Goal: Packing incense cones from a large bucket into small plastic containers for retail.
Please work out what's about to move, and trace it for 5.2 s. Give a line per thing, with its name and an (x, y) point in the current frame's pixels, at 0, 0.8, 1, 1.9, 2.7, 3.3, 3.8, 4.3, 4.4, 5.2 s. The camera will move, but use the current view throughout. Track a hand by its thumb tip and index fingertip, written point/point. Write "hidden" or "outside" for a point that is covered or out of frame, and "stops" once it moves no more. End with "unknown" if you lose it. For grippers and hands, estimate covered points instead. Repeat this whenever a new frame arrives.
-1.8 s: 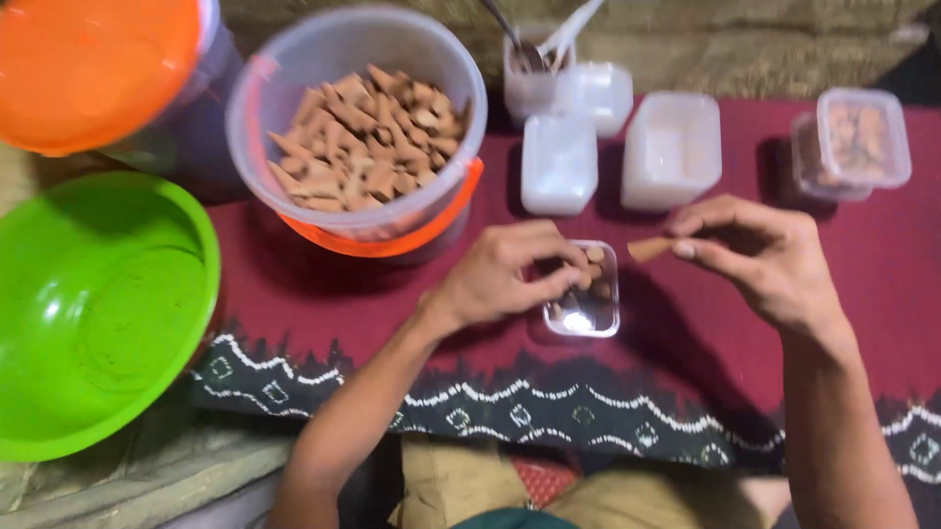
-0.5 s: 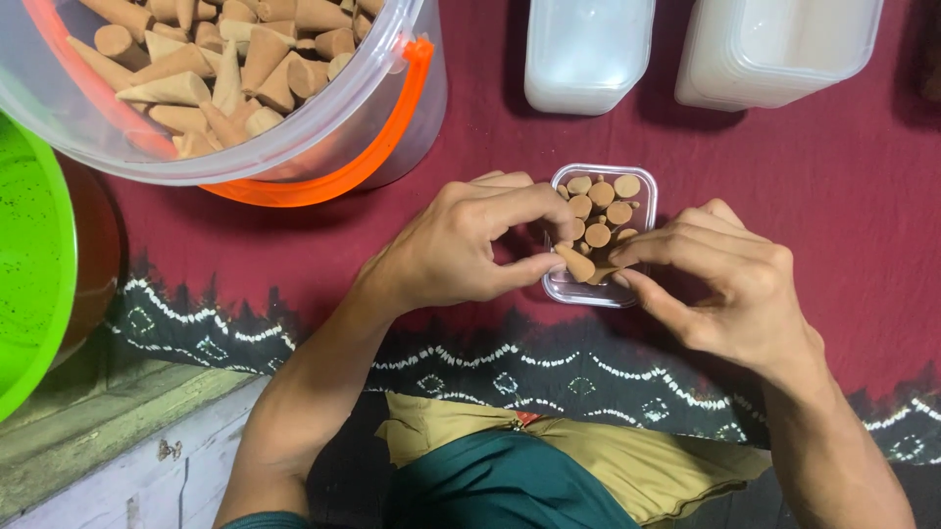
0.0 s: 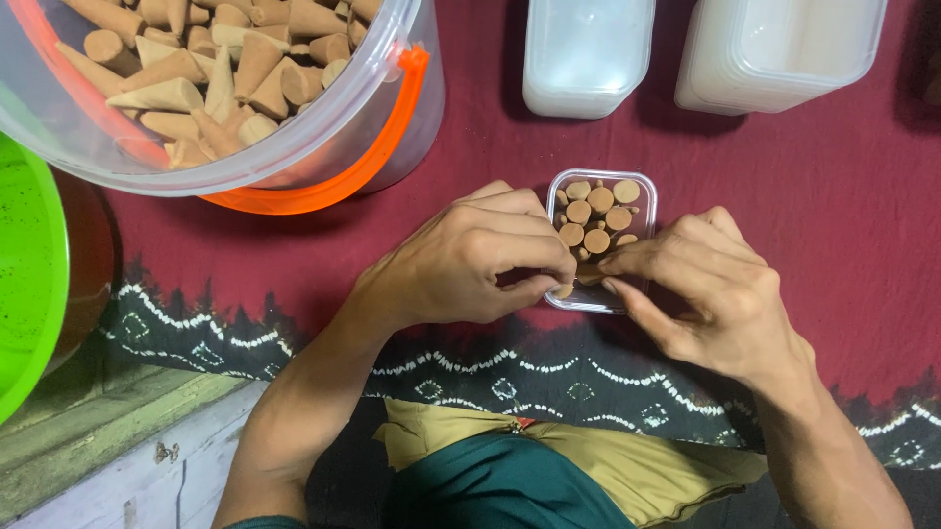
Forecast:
tan incense cone: (588, 275) (585, 270) (585, 271) (583, 275) (630, 262) (612, 280) (585, 287) (584, 287) (585, 281) (584, 279)
tan incense cone: (563, 287) hidden hidden (563, 280) (583, 251) (574, 280) (560, 284) stops
left hand: (566, 266)/(555, 290) (556, 270)/(556, 290) (555, 272)/(550, 292) (549, 253)/(557, 272) (552, 263)/(562, 244) (576, 283)/(583, 273) (557, 278)/(555, 289) (537, 275)/(558, 277) (534, 277)/(546, 287) (557, 284)/(552, 285)
right hand: (610, 284)/(613, 273) (602, 289)/(605, 273) (601, 288)/(604, 273) (601, 293)/(602, 279) (656, 268)/(675, 259) (634, 283)/(648, 273) (605, 299)/(616, 286) (605, 301)/(612, 284) (606, 296)/(612, 277) (608, 289)/(609, 273)

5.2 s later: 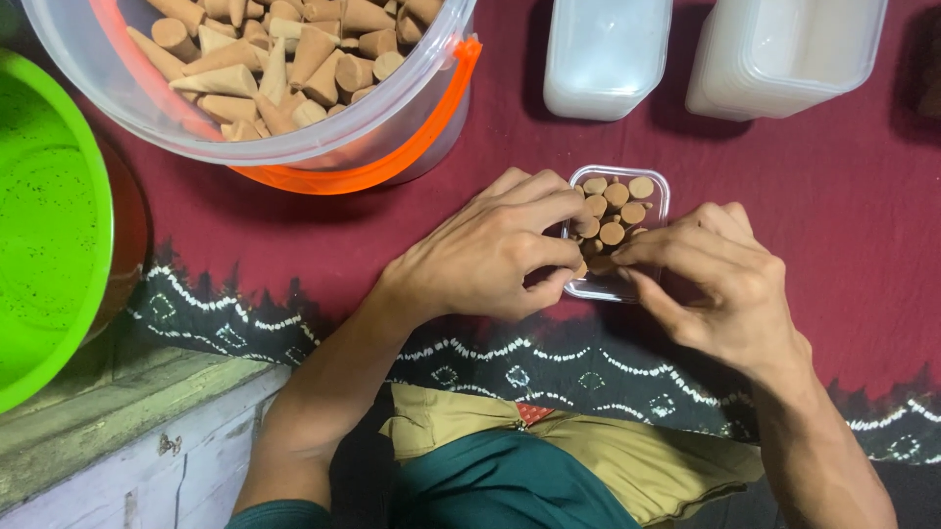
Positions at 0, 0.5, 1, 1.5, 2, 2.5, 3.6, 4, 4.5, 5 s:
left hand: (576, 267)/(571, 269) (572, 267)/(566, 273) (567, 265)/(562, 272) (570, 268)/(561, 277) (570, 272)/(559, 278) (572, 270)/(553, 277) (579, 281)/(569, 278) stops
right hand: (623, 275)/(624, 260) (616, 277)/(620, 267) (606, 288)/(602, 277) (618, 284)/(602, 276) (633, 286)/(631, 265) (616, 316)/(660, 289) (601, 307)/(623, 265) (602, 307)/(619, 281) (592, 329)/(619, 277) (583, 329)/(598, 280)

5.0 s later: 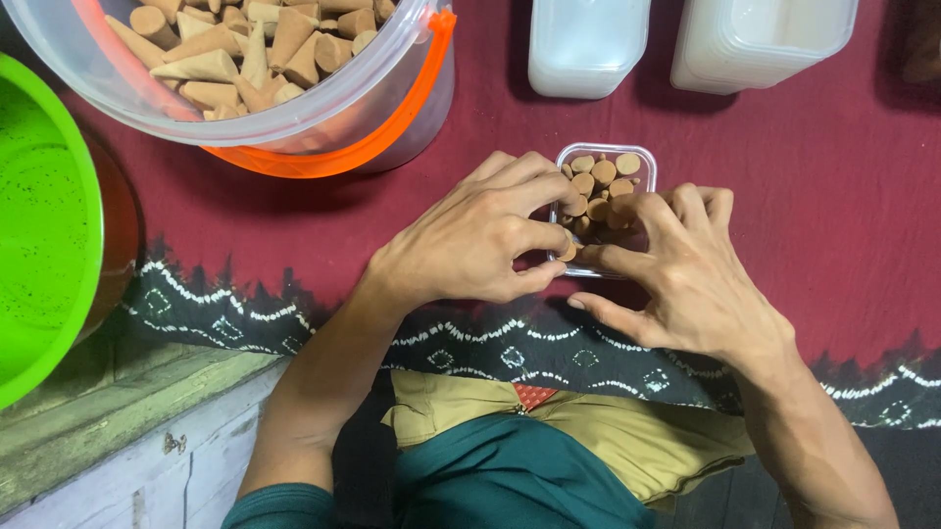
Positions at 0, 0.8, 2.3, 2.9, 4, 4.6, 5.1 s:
right hand: (575, 305)/(590, 257) (575, 306)/(580, 255) (602, 289)/(589, 262) (601, 284)/(590, 261) (608, 281)/(607, 255) (609, 282)/(610, 259) (606, 294)/(625, 266)

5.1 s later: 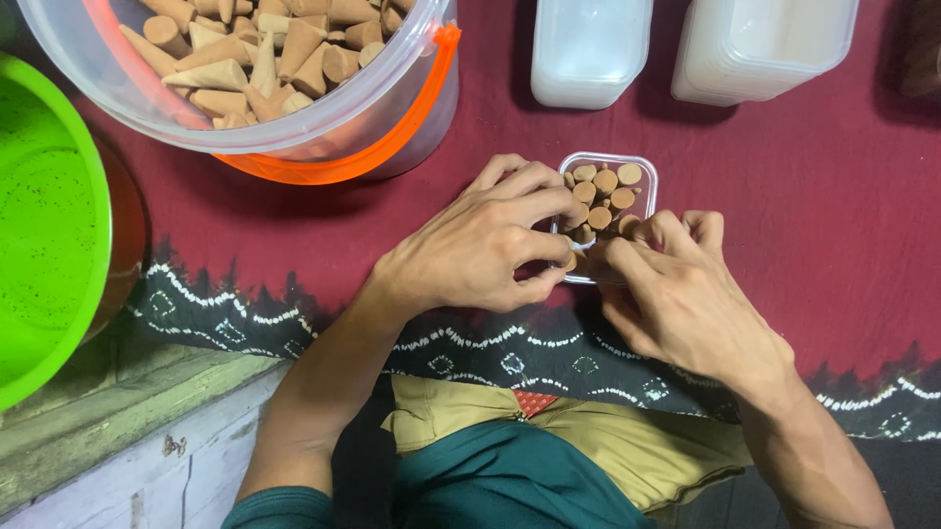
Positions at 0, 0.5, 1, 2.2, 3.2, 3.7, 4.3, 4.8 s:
tan incense cone: (587, 263) (588, 262) (588, 263) hidden (589, 263) (585, 251) (581, 237) (581, 237)
left hand: (565, 266)/(564, 263) (567, 265)/(560, 264) (565, 269)/(561, 268) (569, 254)/(584, 253) (569, 246)/(575, 252) (575, 247)/(589, 235) (100, 23)/outside outside
right hand: (604, 301)/(623, 273) (604, 297)/(623, 282) (605, 297)/(623, 284) (605, 297)/(616, 278) (600, 291)/(636, 289) (606, 291)/(625, 269) (574, 227)/(588, 200) outside

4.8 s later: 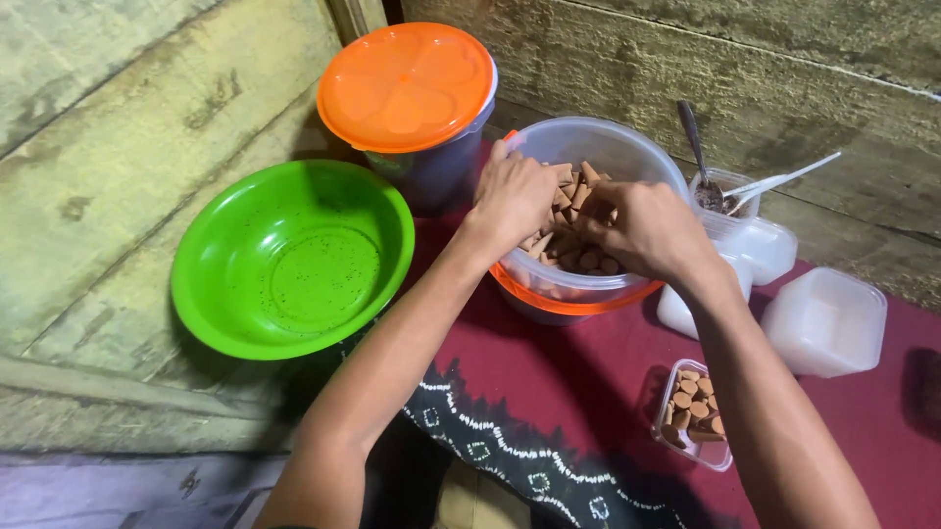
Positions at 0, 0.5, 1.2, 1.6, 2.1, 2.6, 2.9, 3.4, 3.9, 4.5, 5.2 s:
tan incense cone: hidden hidden hidden hidden hidden hidden hidden hidden (763, 395) (727, 397) (718, 408)
pale tan incense cone: hidden hidden hidden hidden hidden hidden hidden hidden (777, 395) (757, 424) (733, 434)
left hand: (544, 202)/(542, 191) (545, 196)/(537, 187) (541, 201)/(535, 196) (539, 188)/(540, 185) (559, 199)/(564, 187) (559, 197)/(566, 179) (549, 186)/(565, 179) (584, 159)/(587, 155) (745, 388)/(739, 375) (716, 394)/(716, 381) (712, 409)/(717, 401)
right hand: (590, 224)/(589, 216) (575, 238)/(567, 222) (565, 243)/(560, 242) (573, 242)/(558, 238) (565, 246)/(555, 241) (554, 239)/(555, 232) (550, 239)/(548, 232) (640, 189)/(638, 179) (817, 402)/(817, 398) (786, 426)/(795, 423) (756, 434)/(755, 435)

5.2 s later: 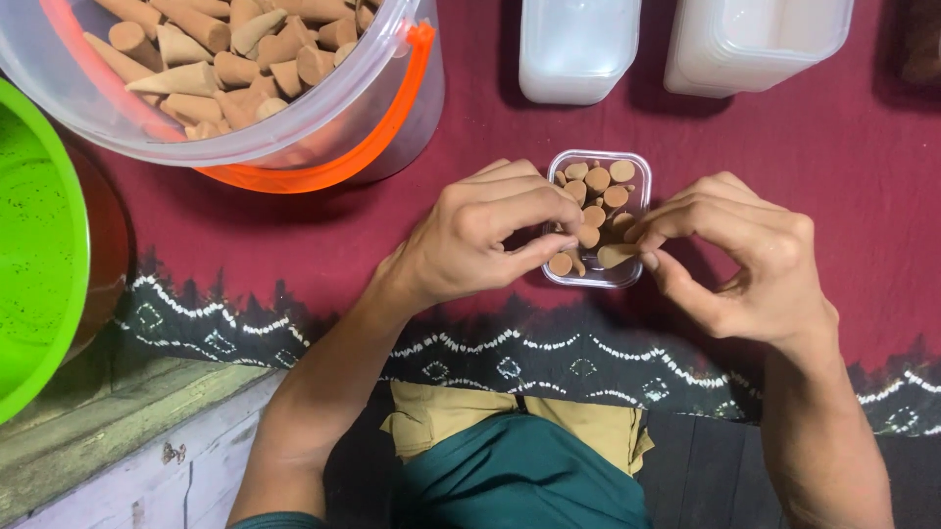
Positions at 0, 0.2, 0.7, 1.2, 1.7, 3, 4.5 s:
tan incense cone: (585, 237) (586, 243) (586, 248) (586, 250) (585, 237) (608, 219) (613, 269)
pale tan incense cone: (616, 256) (608, 262) (603, 262) (602, 264) (649, 228) hidden hidden
left hand: (580, 237)/(579, 229) (582, 238)/(584, 241) (587, 239)/(584, 244) (587, 240)/(584, 246) (582, 230)/(582, 235) (583, 222)/(566, 215) (601, 262)/(633, 262)
right hand: (645, 246)/(644, 246) (626, 260)/(630, 261) (623, 260)/(622, 259) (622, 262)/(621, 259) (688, 214)/(701, 216) (649, 235)/(653, 220) (659, 224)/(669, 213)

